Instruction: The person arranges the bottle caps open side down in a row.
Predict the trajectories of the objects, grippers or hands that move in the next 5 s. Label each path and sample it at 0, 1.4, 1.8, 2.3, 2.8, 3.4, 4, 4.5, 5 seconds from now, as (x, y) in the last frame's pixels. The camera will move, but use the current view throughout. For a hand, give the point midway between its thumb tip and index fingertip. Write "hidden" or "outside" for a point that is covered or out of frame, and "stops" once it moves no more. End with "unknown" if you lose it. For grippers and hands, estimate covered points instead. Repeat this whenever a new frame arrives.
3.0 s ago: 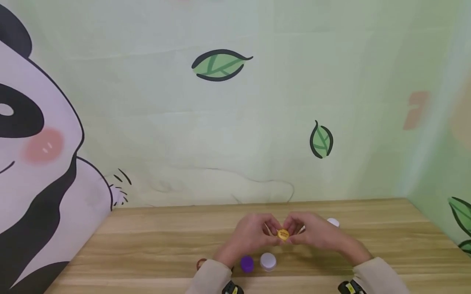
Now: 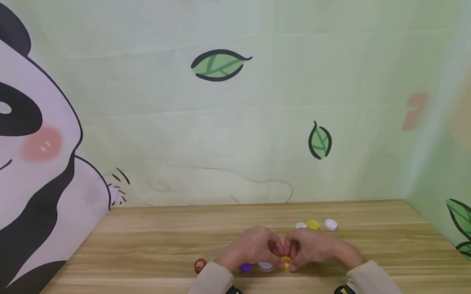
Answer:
left hand: (276, 253) (287, 226) (293, 223) (293, 224) (292, 225) (291, 220) (289, 219) (291, 221) (292, 226)
right hand: (282, 253) (296, 221) (295, 222) (294, 222) (294, 223) (295, 222) (292, 220) (293, 218) (295, 226)

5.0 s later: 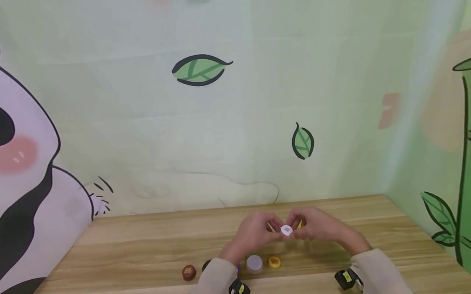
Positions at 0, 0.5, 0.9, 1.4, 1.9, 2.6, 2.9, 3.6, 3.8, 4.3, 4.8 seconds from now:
small white bottle cap with gray print: (286, 230) (287, 239) (288, 245) (289, 250) (290, 254) (290, 257) stops
left hand: (279, 226) (280, 235) (280, 241) (281, 245) (281, 247) (281, 250) (281, 250) (282, 251) (282, 251) (283, 250) (285, 246)
right hand: (282, 225) (282, 234) (284, 240) (284, 244) (286, 246) (286, 248) (286, 250) (288, 250) (288, 250) (288, 250) (292, 245)

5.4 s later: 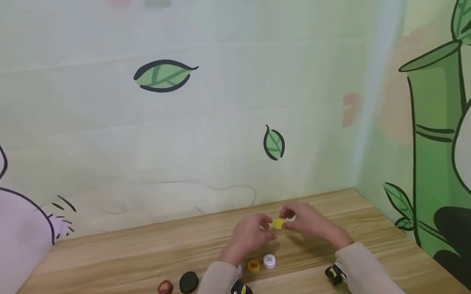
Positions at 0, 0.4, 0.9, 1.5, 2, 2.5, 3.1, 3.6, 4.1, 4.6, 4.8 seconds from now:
bright yellow bottle cap: (277, 223) (278, 223) (277, 223) (274, 223) (274, 223) (276, 227) (280, 236) (283, 248) (284, 253) stops
left hand: (269, 223) (270, 219) (269, 220) (266, 222) (266, 220) (267, 222) (273, 233) (273, 243) (275, 248) stops
right hand: (275, 217) (275, 214) (272, 220) (269, 217) (269, 219) (271, 220) (276, 233) (279, 242) (279, 247) (280, 249) (280, 244)

